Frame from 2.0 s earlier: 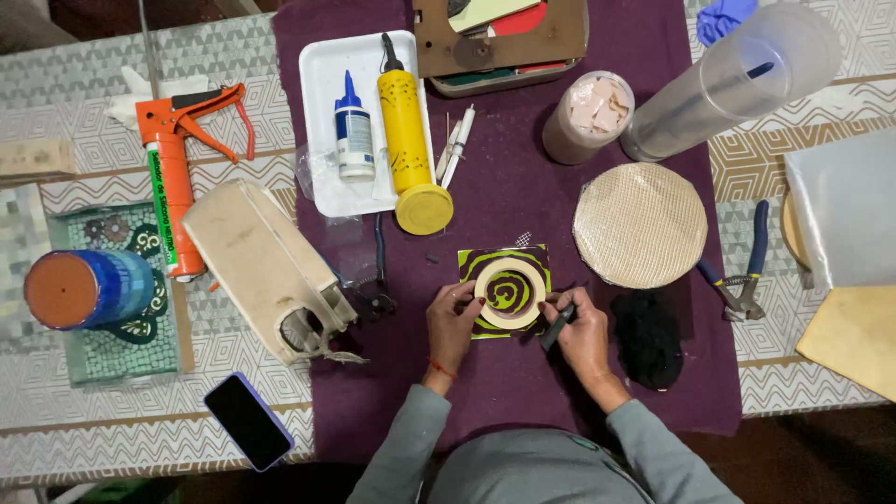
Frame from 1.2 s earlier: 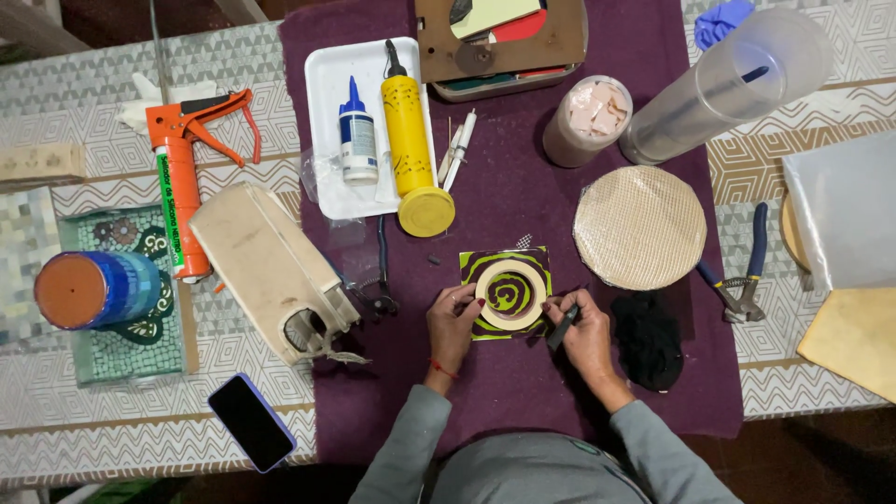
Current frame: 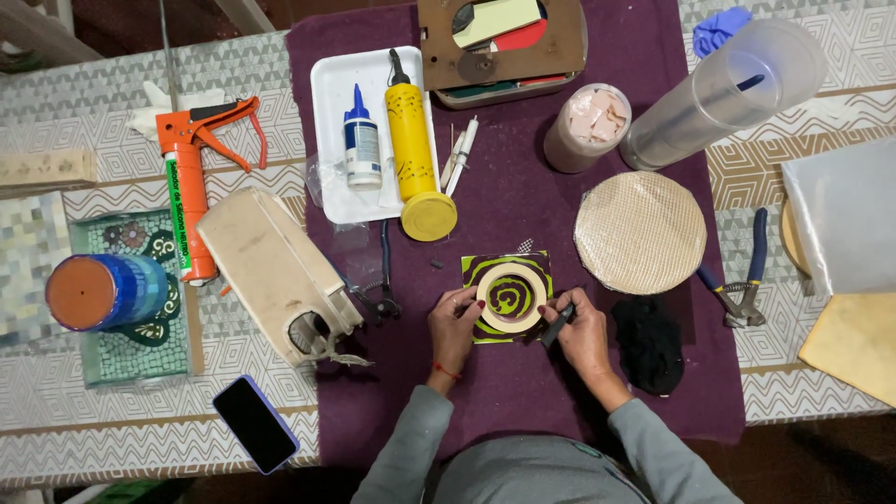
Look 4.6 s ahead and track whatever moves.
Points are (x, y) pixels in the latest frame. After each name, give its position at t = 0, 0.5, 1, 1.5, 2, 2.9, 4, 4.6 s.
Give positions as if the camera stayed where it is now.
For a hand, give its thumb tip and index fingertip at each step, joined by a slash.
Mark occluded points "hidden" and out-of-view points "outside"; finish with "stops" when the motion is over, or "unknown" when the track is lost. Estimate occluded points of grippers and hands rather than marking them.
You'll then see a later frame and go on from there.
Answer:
dark pen-shaped glass cutter: (557, 326) (556, 325) (558, 322) (556, 322) (556, 319) (553, 320) (563, 251) (534, 248)
left hand: (483, 305)/(477, 287) (482, 303)/(476, 287) (484, 306)/(477, 290) (485, 308)/(476, 290) (485, 305)/(482, 280) (513, 327)/(503, 315) (508, 322)/(505, 309) (516, 326)/(511, 317)
right hand: (539, 312)/(558, 312) (538, 315)/(556, 312) (543, 316)/(559, 312) (541, 315)/(559, 309) (542, 314)/(557, 309) (541, 316)/(556, 309) (558, 252)/(541, 247) (527, 251)/(525, 252)

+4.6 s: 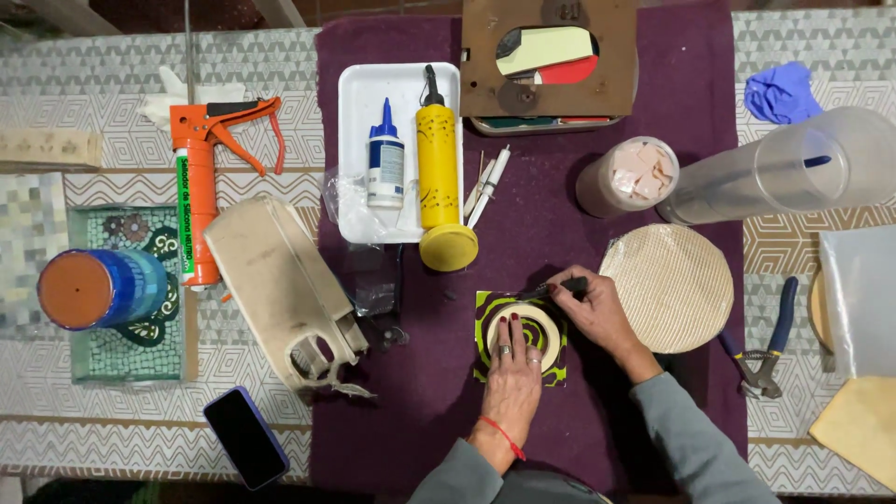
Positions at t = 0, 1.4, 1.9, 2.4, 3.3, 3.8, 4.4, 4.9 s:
dark pen-shaped glass cutter: (560, 288) (563, 292) (574, 302) (582, 316) (587, 362) (578, 383) (561, 398) (553, 400)
left hand: (531, 364)/(527, 353) (529, 360)/(523, 352) (526, 358)/(520, 352) (522, 356)/(519, 347) (522, 363)/(516, 338) (523, 364)/(516, 333) (508, 349)/(514, 327) (504, 343)/(515, 330)
right hand: (553, 291)/(550, 291) (553, 301)/(551, 298) (564, 307)/(561, 303) (574, 322)/(572, 317) (581, 363)/(579, 357) (571, 384)/(569, 377) (554, 395)/(554, 390) (548, 407)/(550, 395)

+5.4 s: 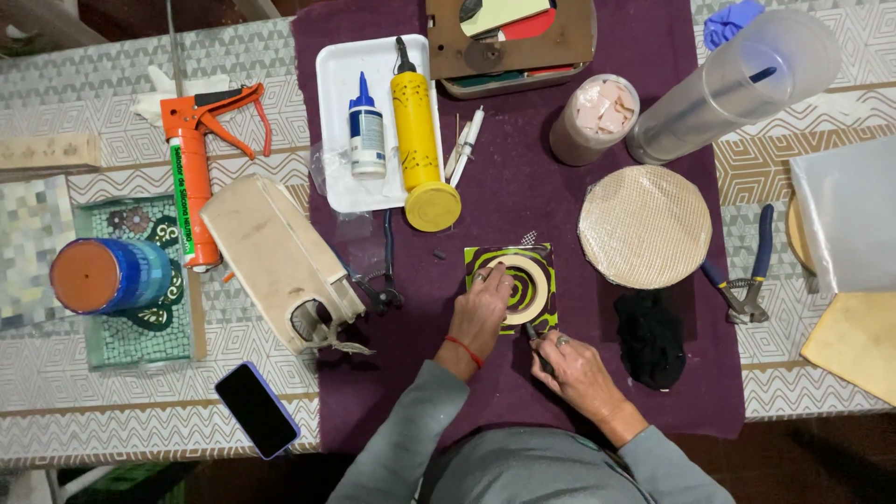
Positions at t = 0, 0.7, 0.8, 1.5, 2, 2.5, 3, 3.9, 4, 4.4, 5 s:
dark pen-shaped glass cutter: (536, 346) (530, 346) (530, 345) (516, 349) (509, 349) (518, 350) (549, 352) (583, 294) (584, 292) (588, 267) (563, 233)
left hand: (495, 294)/(505, 283) (496, 299)/(506, 280) (498, 304)/(507, 279) (500, 308)/(510, 277) (497, 303)/(510, 280) (500, 292)/(510, 280) (498, 295)/(507, 282) (512, 293)/(519, 275) (511, 292)/(520, 276) (513, 297)/(522, 283) (513, 302)/(530, 286)
right hand: (538, 359)/(538, 347) (533, 363)/(532, 353) (533, 364)/(531, 352) (520, 364)/(517, 355) (510, 360)/(509, 353) (523, 363)/(521, 356) (546, 359)/(547, 347) (579, 296)/(576, 294) (579, 294)/(576, 291) (577, 271)/(576, 271) (552, 240)/(550, 239)

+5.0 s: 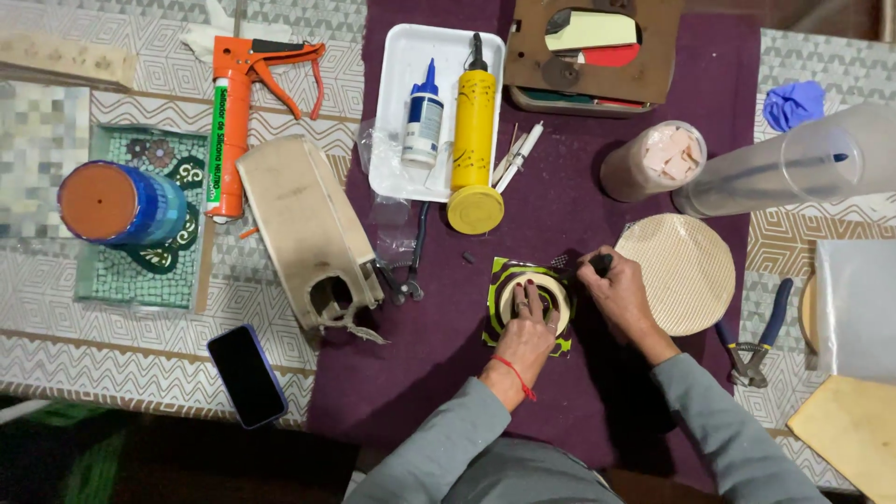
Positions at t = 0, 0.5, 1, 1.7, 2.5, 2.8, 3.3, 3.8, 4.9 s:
roll of beige masking tape: (533, 308) (534, 303) (540, 298) (548, 293) (551, 294) (546, 296) (539, 303) stops
dark pen-shaped glass cutter: (596, 265) (550, 247) (503, 270) (484, 298) (490, 289) (495, 274) (543, 241) (600, 267) (587, 354)
left hand: (533, 322)/(552, 309) (565, 314)/(549, 312) (554, 328)/(553, 327) (571, 339)/(559, 333) (579, 359)/(560, 344) (579, 359)/(558, 346) (571, 367)/(559, 302) (560, 338)/(552, 301) (529, 301)/(544, 279)
right hand: (584, 269)/(582, 268) (535, 254)/(552, 256) (498, 281)/(508, 270) (499, 319)/(500, 301) (490, 316)/(500, 301) (493, 295)/(505, 283) (536, 258)/(544, 253) (585, 271)/(585, 272) (579, 350)/(578, 345)

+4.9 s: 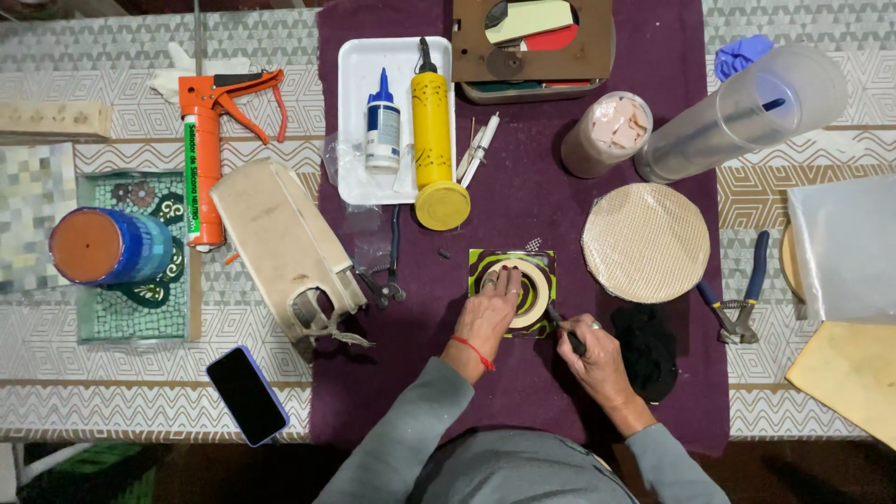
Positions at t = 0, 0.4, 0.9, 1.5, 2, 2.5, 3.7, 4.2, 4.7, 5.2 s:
dark pen-shaped glass cutter: (568, 335) (549, 354) (521, 343) (486, 330) (468, 325) hidden (471, 320) (495, 341) (551, 354) (591, 299)
left hand: (506, 290)/(519, 266) (500, 286)/(511, 260) (501, 278)/(511, 259) (503, 271)/(515, 244) (490, 275)/(516, 243) (495, 275)/(516, 244) (486, 283)/(510, 244) (502, 271)/(508, 256) (500, 271)/(507, 255) (489, 292)/(510, 258)
right hand: (560, 332)/(559, 327) (545, 362)/(545, 348) (525, 369)/(520, 355) (485, 358)/(484, 350) (463, 337)/(464, 340) (443, 325)/(448, 332) (455, 340)/(454, 336) (494, 367)/(492, 363) (546, 360)/(551, 354) (583, 299)/(581, 301)

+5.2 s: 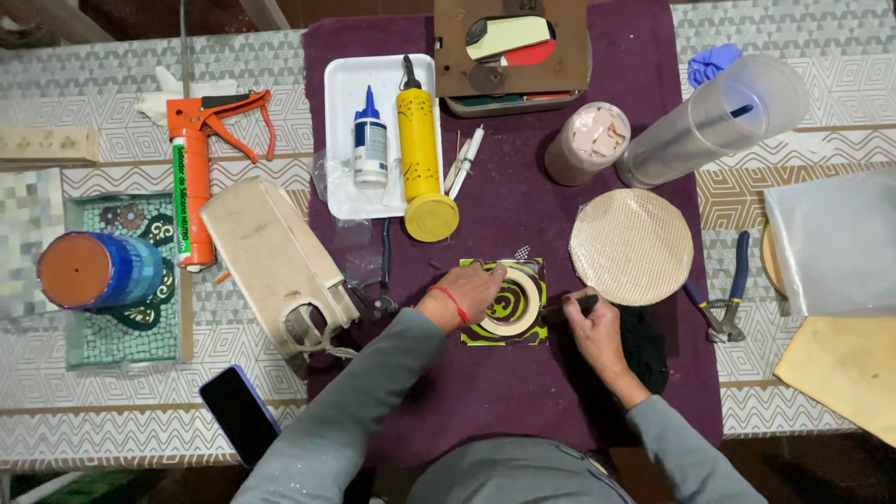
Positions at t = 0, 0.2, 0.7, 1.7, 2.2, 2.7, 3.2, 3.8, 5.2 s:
roll of beige masking tape: (505, 302) (505, 302) (507, 298) (517, 295) (522, 294) (507, 296) stops
dark pen-shaped glass cutter: (575, 302) (585, 283) (555, 238) (469, 260) (457, 266) (515, 226) (577, 266) (571, 326) (429, 200)
left hand: (477, 300)/(496, 266) (480, 312)/(492, 278) (513, 312)/(507, 276) (524, 319)/(525, 319) (529, 324)/(529, 321) (514, 304)/(512, 291) (502, 319)/(512, 285) (486, 318)/(500, 281) (481, 310)/(491, 291)
right hand: (567, 302)/(566, 305) (570, 283)/(568, 288) (543, 243)/(546, 250) (462, 273)/(477, 266) (456, 282)/(468, 275) (505, 239)/(516, 241) (561, 266)/(563, 272) (562, 324)/(561, 325) (435, 227)/(426, 217)

